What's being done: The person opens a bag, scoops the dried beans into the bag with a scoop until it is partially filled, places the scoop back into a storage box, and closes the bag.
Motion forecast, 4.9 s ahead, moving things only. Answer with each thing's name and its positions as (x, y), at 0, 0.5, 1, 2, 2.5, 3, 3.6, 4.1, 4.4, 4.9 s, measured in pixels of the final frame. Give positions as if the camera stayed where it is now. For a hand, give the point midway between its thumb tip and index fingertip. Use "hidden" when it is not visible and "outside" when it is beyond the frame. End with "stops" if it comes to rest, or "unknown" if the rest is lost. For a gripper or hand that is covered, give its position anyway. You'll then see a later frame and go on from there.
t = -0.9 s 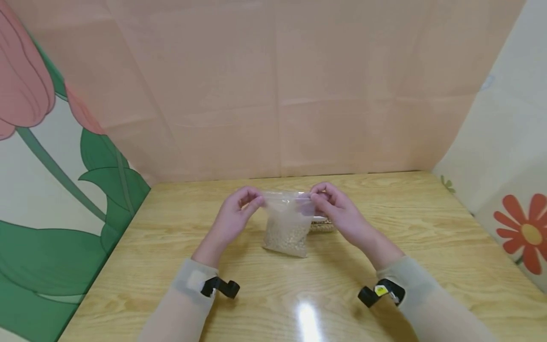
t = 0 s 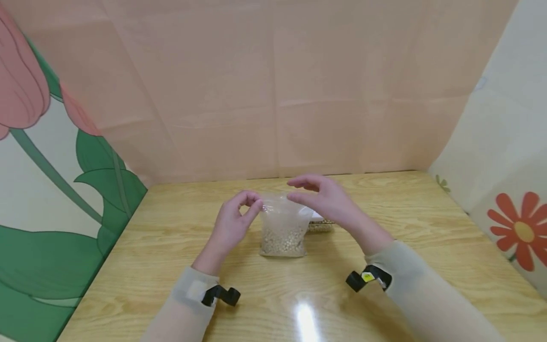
right hand: (298, 190) (281, 195) (278, 201) (280, 205) (284, 204) (288, 203) (293, 203) (299, 203) (302, 203) (309, 202)

